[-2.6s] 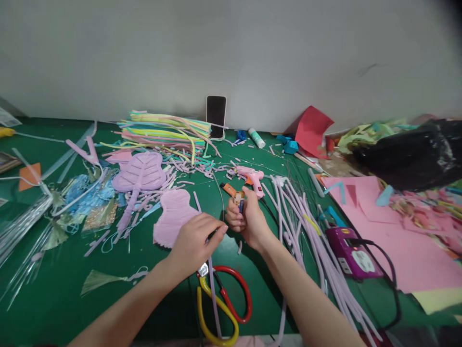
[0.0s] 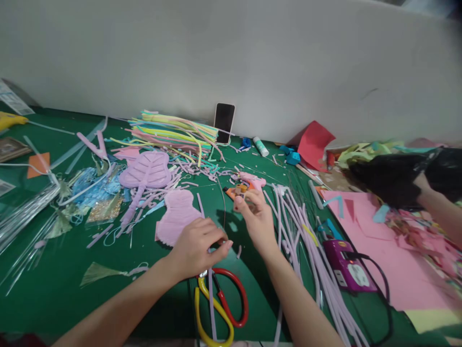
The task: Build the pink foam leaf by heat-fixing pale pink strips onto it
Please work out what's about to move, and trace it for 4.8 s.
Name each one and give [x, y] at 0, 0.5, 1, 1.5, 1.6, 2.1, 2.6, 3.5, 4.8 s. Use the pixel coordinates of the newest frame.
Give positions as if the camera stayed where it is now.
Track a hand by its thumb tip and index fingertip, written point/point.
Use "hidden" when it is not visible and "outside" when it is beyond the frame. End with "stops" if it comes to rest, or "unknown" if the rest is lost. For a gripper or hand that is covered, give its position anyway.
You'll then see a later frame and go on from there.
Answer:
white patterned lighter: [243, 191] [304, 187] [231, 225] [219, 227] [219, 227] [219, 227] [219, 227] [231, 199] [242, 175]
orange lighter: [231, 194] [231, 194] [231, 194] [241, 187] [305, 167] [246, 208] [232, 188] stops
left hand: [230, 242]/[226, 244] [226, 240]/[224, 244] [224, 234]/[219, 241] [222, 231]/[214, 243] [222, 231]/[214, 244] [222, 233]/[216, 244] [217, 226]/[211, 241] [205, 211]/[207, 226] [204, 213]/[203, 232]
right hand: [238, 198]/[237, 195] [278, 188]/[274, 193] [234, 211]/[236, 220] [245, 187]/[247, 194] [276, 173]/[272, 184] [259, 203]/[258, 215] [238, 202]/[243, 201] [227, 176]/[235, 203] [237, 163]/[235, 170]

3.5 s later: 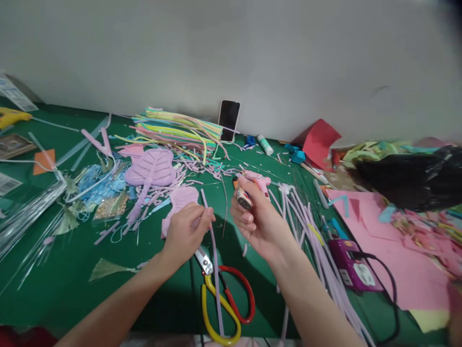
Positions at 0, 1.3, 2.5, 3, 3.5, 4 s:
white patterned lighter: [243, 199] [254, 174] [305, 141] [408, 66] [240, 188] [233, 203]
pink gourd-shaped leaf: [181, 206] [181, 206] [181, 206] [181, 206] [181, 206] [176, 218]
long lilac pipe cleaner: [216, 260] [216, 260] [216, 260] [216, 260] [216, 260] [210, 249]
left hand: [212, 210]/[214, 225] [212, 212]/[210, 230] [213, 213]/[213, 229] [213, 221]/[212, 230] [210, 218]/[212, 219] [177, 204]/[173, 193]
right hand: [238, 175]/[245, 202] [247, 161]/[247, 168] [324, 99]/[301, 140] [415, 22]/[411, 42] [231, 193]/[241, 205] [202, 212]/[210, 222]

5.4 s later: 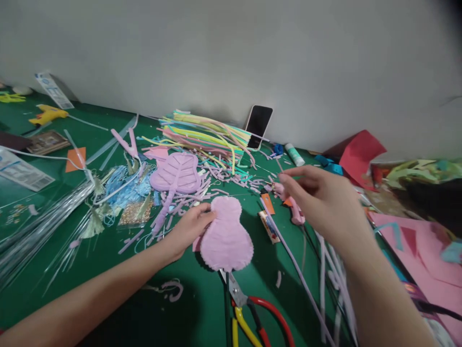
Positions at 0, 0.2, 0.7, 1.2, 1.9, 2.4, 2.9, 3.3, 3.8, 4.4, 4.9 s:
pink gourd-shaped leaf: [226, 236] [228, 237] [228, 233] [227, 235] [239, 232] [231, 239] [229, 238] stops
thin pale pink wire strip: [296, 204] [257, 229] [248, 220] [264, 218] hidden hidden [265, 223] [269, 226] [268, 230] [272, 232] [269, 239]
left hand: [223, 214]/[220, 217] [226, 219]/[225, 217] [226, 219]/[222, 221] [223, 212]/[215, 223] [229, 226]/[220, 191] [229, 214]/[230, 213] [226, 218]/[224, 221] [225, 218]/[226, 223] [223, 211]/[210, 227] stops
right hand: [278, 182]/[276, 187] [255, 226]/[252, 228] [255, 236]/[248, 224] [274, 223]/[263, 224] [262, 237]/[258, 206] [264, 224]/[263, 207] [272, 231]/[258, 220] [265, 233]/[258, 220] [254, 238]/[257, 216] [257, 233]/[254, 219] [248, 236]/[243, 225]

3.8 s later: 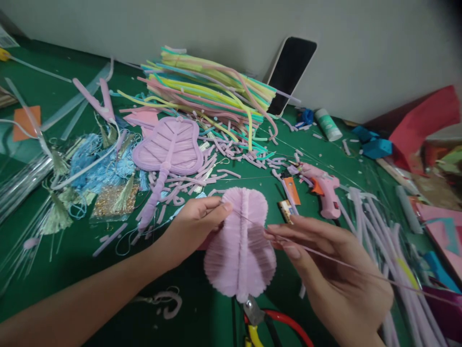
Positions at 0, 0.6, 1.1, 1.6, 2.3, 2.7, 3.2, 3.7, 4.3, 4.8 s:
pink gourd-shaped leaf: [241, 244] [238, 246] [239, 247] [241, 249] [247, 257] [249, 257] [248, 257] [249, 259] [249, 259] [241, 241]
thin pale pink wire strip: [328, 257] [328, 255] [326, 270] [339, 265] [392, 233] [406, 213] [363, 227] [325, 219] [324, 222] [396, 308]
left hand: [233, 204]/[214, 225] [236, 209]/[217, 226] [237, 208]/[218, 226] [235, 206]/[220, 223] [243, 210]/[222, 225] [243, 209]/[220, 224] [238, 209]/[220, 227] [235, 209]/[216, 224] [239, 211]/[219, 225] [230, 207]/[226, 194]
right hand: [281, 247]/[291, 220] [283, 237]/[281, 220] [269, 242]/[264, 227] [271, 231]/[265, 216] [270, 232]/[258, 212] [269, 233]/[262, 208] [263, 232]/[263, 209] [264, 224]/[264, 223] [265, 228]/[264, 231] [292, 244]/[303, 250]

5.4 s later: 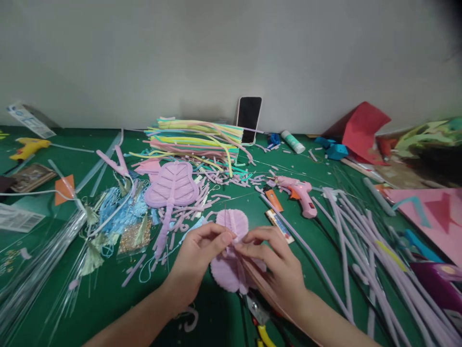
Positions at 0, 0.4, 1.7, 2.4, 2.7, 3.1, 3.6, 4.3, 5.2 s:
thin pale pink wire strip: [266, 294] [202, 285] [161, 289] [188, 215] [191, 215] [190, 210] [187, 163] [172, 179] [161, 171]
left hand: [233, 234]/[231, 241] [218, 223]/[217, 232] [207, 222]/[214, 211] [211, 207]/[210, 210] [215, 204]/[214, 206] [217, 207]/[217, 209] [214, 211]/[213, 212] stops
right hand: [246, 251]/[238, 250] [264, 232]/[261, 214] [232, 211]/[231, 214] [230, 252]/[238, 213] [238, 265]/[242, 226] stops

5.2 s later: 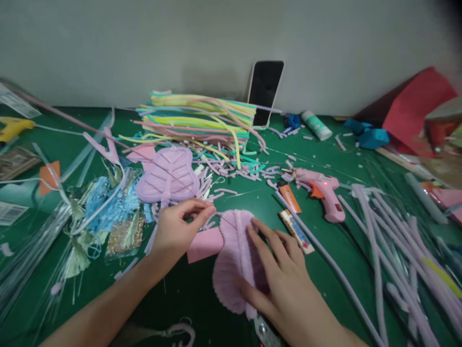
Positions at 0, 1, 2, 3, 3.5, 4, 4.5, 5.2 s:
thin pale pink wire strip: [148, 160] [160, 160] [154, 154] [170, 199] [178, 222] [187, 210] [176, 212] [198, 225]
pink hot glue gun: [322, 187] [322, 187] [322, 187] [396, 166] [303, 217] [399, 229] stops
left hand: [214, 209]/[212, 210] [214, 210]/[213, 211] [215, 210]/[214, 211] [209, 206]/[210, 208] [222, 223]/[216, 229] [225, 227]/[222, 223] [208, 210]/[205, 207] [220, 221]/[219, 219]
right hand: [245, 273]/[247, 231] [239, 272]/[246, 230] [326, 220]/[329, 201] [358, 186]/[389, 189] [298, 231]/[328, 236] [323, 225]/[307, 210] [286, 254]/[267, 246] [271, 240]/[244, 259]

